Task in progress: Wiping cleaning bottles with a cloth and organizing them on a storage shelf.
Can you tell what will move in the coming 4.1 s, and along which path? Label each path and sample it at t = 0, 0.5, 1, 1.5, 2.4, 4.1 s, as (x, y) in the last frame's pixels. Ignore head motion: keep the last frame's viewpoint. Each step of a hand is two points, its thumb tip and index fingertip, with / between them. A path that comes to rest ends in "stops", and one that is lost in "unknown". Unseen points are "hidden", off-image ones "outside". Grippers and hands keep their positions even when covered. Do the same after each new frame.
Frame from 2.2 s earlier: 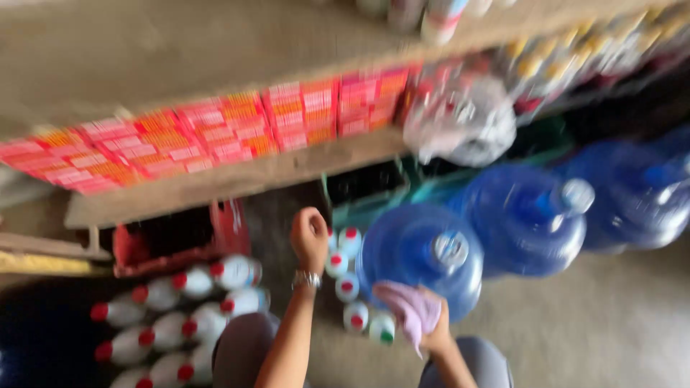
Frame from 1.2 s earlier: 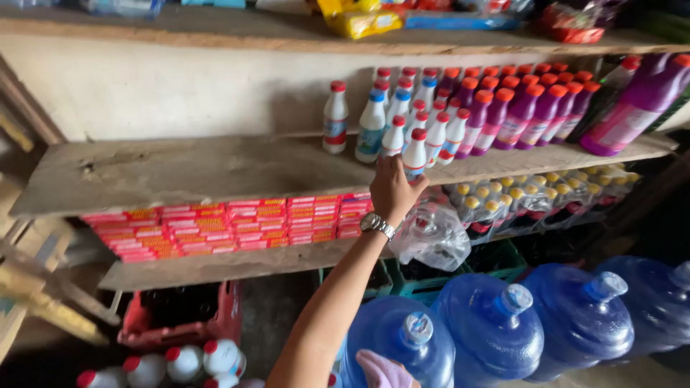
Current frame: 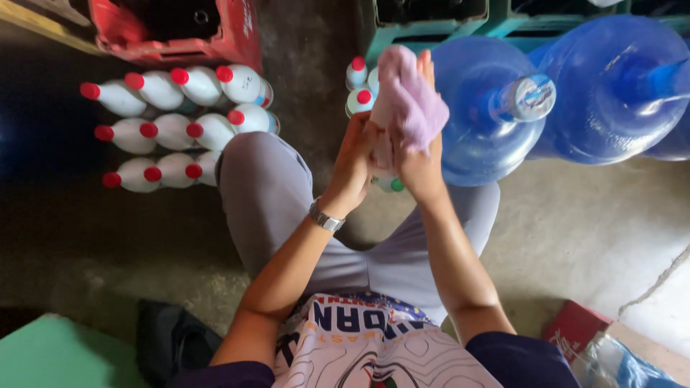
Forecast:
pink cloth: (410, 102) (426, 97) (428, 92) (428, 85) (409, 125) (500, 177)
small white bottle with red cap: (382, 140) (388, 122) (387, 112) (383, 107) (371, 150) hidden
left hand: (368, 122)/(378, 112) (367, 112)/(386, 103) (363, 102)/(384, 90) (363, 103)/(376, 98) (395, 148)/(379, 132) (361, 80)/(357, 82)
right hand: (376, 130)/(389, 84) (399, 130)/(411, 88) (405, 112)/(406, 91) (410, 108)/(401, 94) (407, 135)/(389, 129) (496, 194)/(507, 182)

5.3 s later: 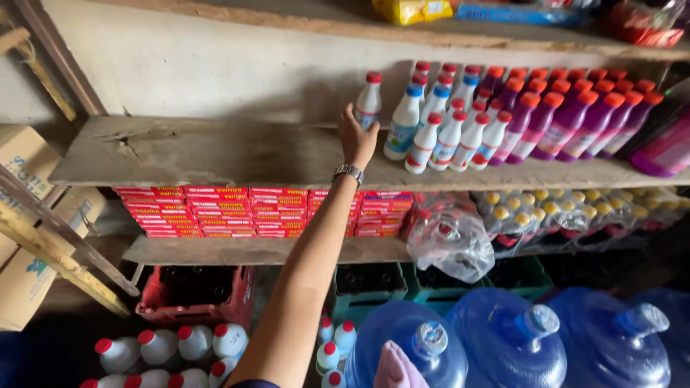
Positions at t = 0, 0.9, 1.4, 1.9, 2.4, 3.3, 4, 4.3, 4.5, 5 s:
pink cloth: hidden hidden (403, 350) (351, 337) (350, 317) outside (327, 384) (346, 330) outside (358, 330)
white bleach bottle with red cap: (368, 105) (366, 163) (360, 315) (335, 310) (334, 355) (331, 332) (334, 335) (330, 356) (318, 336) (333, 339)
left hand: (374, 121)/(354, 105) (370, 182)/(356, 159) (353, 338)/(357, 299) (340, 342)/(337, 317) (322, 339)/(338, 332) (312, 342)/(324, 342) (322, 354)/(327, 341) (313, 343)/(335, 341) (305, 341)/(317, 340) (328, 343)/(334, 334)

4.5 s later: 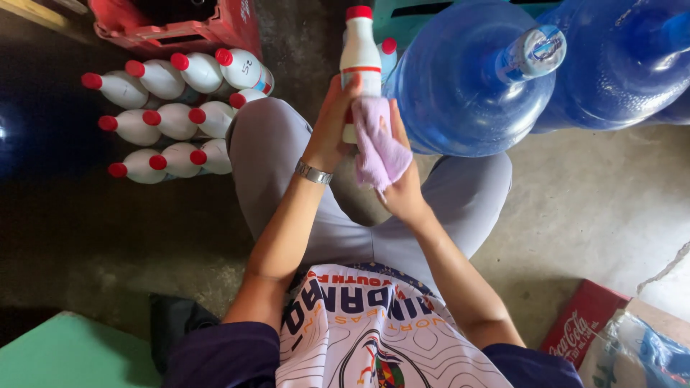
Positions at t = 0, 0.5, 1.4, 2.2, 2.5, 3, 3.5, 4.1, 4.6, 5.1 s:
pink cloth: (378, 145) (417, 62) (414, 121) (462, 108) (445, 117) (447, 106) (449, 106) (453, 109) (452, 111) (450, 117)
small white bottle with red cap: (347, 35) (347, 35) (347, 35) (347, 35) (347, 35) (347, 35) (341, 59) (336, 78) (343, 49) (329, 73)
white bleach bottle with red cap: (360, 71) (383, 75) (381, 102) (404, 142) (397, 144) (358, 110) (349, 63) (342, 26) stops
left hand: (345, 78)/(360, 75) (378, 80)/(383, 68) (397, 118)/(372, 81) (413, 163)/(395, 132) (400, 162)/(397, 125) (371, 129)/(357, 92) unknown
right hand: (365, 158)/(376, 112) (404, 93)/(404, 74) (397, 133)/(395, 120) (455, 107)/(468, 96) (452, 130)/(445, 120) (434, 109)/(443, 98) (425, 115)/(431, 89) (423, 113)/(433, 92) (423, 116)/(429, 94) (428, 112)/(434, 92)

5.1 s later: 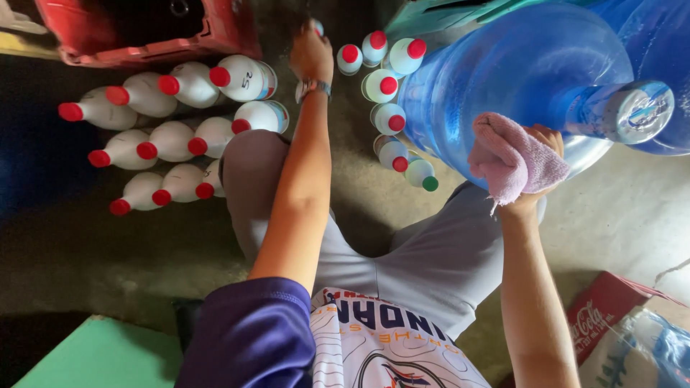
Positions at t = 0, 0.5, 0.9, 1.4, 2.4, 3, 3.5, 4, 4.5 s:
pink cloth: (513, 160) (507, 161) (509, 164) (510, 156) (515, 156) (527, 172) (532, 159) (529, 102) (495, 68)
small white bottle with red cap: (349, 59) (347, 65) (351, 33) (327, 93) (316, 76) hidden hidden outside outside
left hand: (326, 36)/(318, 28) (347, 81)/(332, 69) (349, 36)/(348, 19) (346, 16)/(345, 11) (314, 51)/(310, 37) unknown
right hand: (485, 148)/(496, 129) (478, 153)/(495, 134) (475, 156)/(495, 137) (476, 149)/(494, 130) (482, 151)/(492, 129) (477, 149)/(479, 129) (496, 145)/(497, 124) (513, 102)/(508, 74) (489, 65)/(484, 42)

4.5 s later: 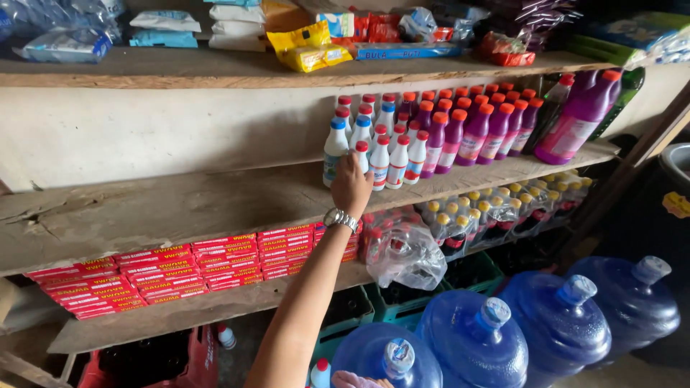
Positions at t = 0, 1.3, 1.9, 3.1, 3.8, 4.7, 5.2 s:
pink cloth: (356, 382) outside (367, 362) outside outside (333, 373) outside
small white bottle with red cap: (360, 163) (357, 353) outside (310, 366) (312, 376) outside (303, 368)
left hand: (371, 169)/(354, 149) (352, 369)/(355, 349) (357, 376)/(359, 362) (313, 367)/(322, 364) (302, 356)/(313, 352) (318, 385)/(319, 377) (283, 347)/(310, 353)
right hand: (351, 380)/(342, 368) outside/(378, 365) (347, 382)/(360, 343) outside/(323, 384) outside/(326, 367) (320, 387)/(313, 370) outside/(319, 357)

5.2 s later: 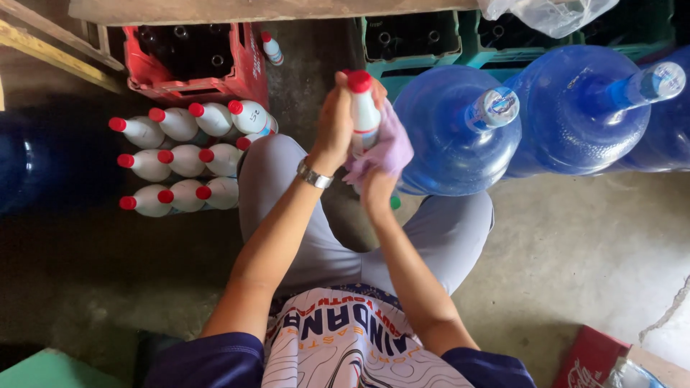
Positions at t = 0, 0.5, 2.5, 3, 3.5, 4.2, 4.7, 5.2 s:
pink cloth: (386, 148) (394, 113) (438, 183) (436, 179) (429, 177) (412, 127) (403, 108) (397, 95)
small white bottle with red cap: (363, 112) (407, 166) hidden hidden (276, 40) (276, 40) (276, 40) hidden
left hand: (343, 82)/(374, 98) (437, 193)/(423, 158) unknown
right hand: (357, 138)/(382, 105) (419, 152)/(408, 151) (437, 174)/(448, 167) (432, 174)/(445, 167) (427, 175)/(439, 170) (415, 150)/(428, 115) unknown

